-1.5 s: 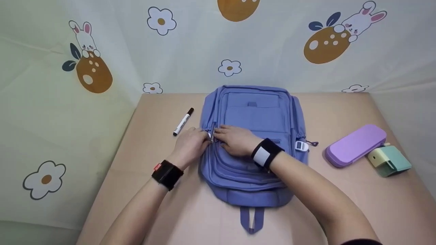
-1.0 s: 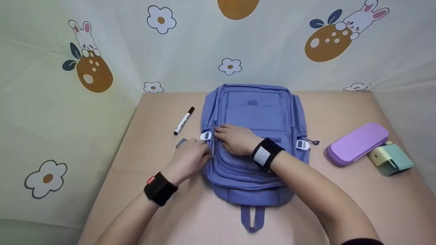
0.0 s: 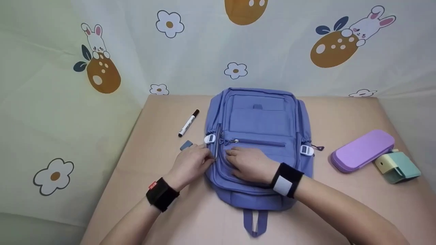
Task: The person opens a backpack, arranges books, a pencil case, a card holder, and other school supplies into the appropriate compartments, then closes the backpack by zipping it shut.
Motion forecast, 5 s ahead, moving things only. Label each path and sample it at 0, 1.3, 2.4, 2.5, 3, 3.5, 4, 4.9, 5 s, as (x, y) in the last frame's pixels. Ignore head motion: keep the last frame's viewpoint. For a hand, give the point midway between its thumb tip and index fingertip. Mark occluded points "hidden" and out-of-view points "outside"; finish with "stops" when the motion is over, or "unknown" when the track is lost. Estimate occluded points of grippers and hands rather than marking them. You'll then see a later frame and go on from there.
left hand: (210, 161) (219, 181) (230, 183) (234, 183) (244, 183) (243, 182) (245, 183) (271, 186) (271, 186)
right hand: (227, 167) (233, 168) (271, 182) (271, 182) (272, 183) (291, 182) (289, 177) stops

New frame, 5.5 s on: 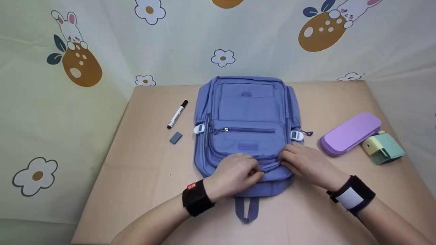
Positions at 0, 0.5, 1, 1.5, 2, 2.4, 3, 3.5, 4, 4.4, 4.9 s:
left hand: (257, 175) (245, 171) (245, 173) (245, 168) (245, 168) (245, 168) (245, 167) (250, 171) (259, 171) stops
right hand: (278, 163) (279, 164) (279, 163) (252, 180) (263, 175) (265, 172) (287, 162) (289, 164) (288, 162) (291, 159) (291, 148)

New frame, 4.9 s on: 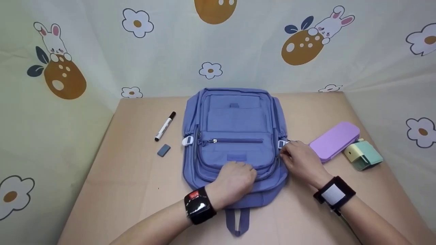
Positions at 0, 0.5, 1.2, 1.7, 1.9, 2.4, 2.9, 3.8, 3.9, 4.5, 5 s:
left hand: (248, 180) (256, 180) (254, 178) (253, 179) (253, 179) (252, 180) (253, 178) (228, 167) (220, 165) (206, 155) (207, 148)
right hand: (279, 157) (278, 157) (281, 148) (279, 131) (278, 128) (280, 131) (270, 172) (270, 163) (270, 161) (274, 150) (277, 147)

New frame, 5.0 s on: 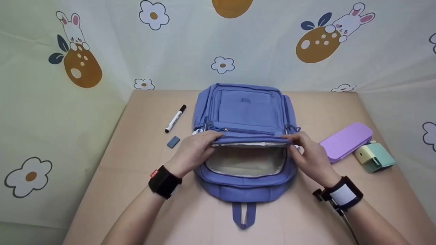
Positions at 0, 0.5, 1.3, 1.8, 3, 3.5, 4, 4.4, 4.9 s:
purple pencil case: (345, 142) (345, 142) (345, 142) (345, 142) (328, 130) (335, 122) (282, 169) (258, 150) (235, 142)
left hand: (217, 141) (218, 138) (218, 139) (218, 135) (219, 133) (218, 130) (217, 125) (219, 117) (222, 117)
right hand: (287, 145) (288, 143) (289, 143) (297, 137) (315, 141) (330, 137) (297, 189) (263, 161) (228, 152)

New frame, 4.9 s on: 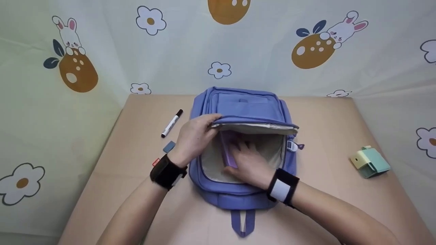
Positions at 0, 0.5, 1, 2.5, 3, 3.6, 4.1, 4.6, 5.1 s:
purple pencil case: (231, 148) (222, 148) (224, 151) stops
green and yellow pencil sharpener: (370, 162) (370, 162) (370, 162) (366, 158) (335, 153) (268, 156) (249, 148) (253, 150) hidden
left hand: (218, 123) (218, 126) (216, 126) (215, 127) (215, 126) (216, 124) (216, 124) (215, 130) (216, 151)
right hand: (224, 157) (220, 160) (258, 164) (364, 161) (330, 153) (266, 157) (246, 150) (272, 161) (281, 165)

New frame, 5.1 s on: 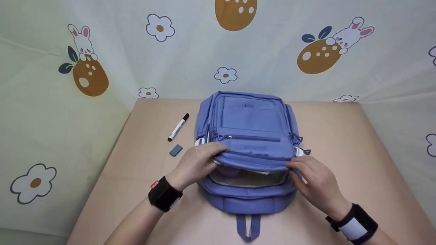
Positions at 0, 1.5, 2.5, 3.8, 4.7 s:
left hand: (221, 155) (267, 190) (265, 190) (266, 188) (254, 183)
right hand: (286, 169) (295, 137) (294, 144) (297, 175) (296, 175)

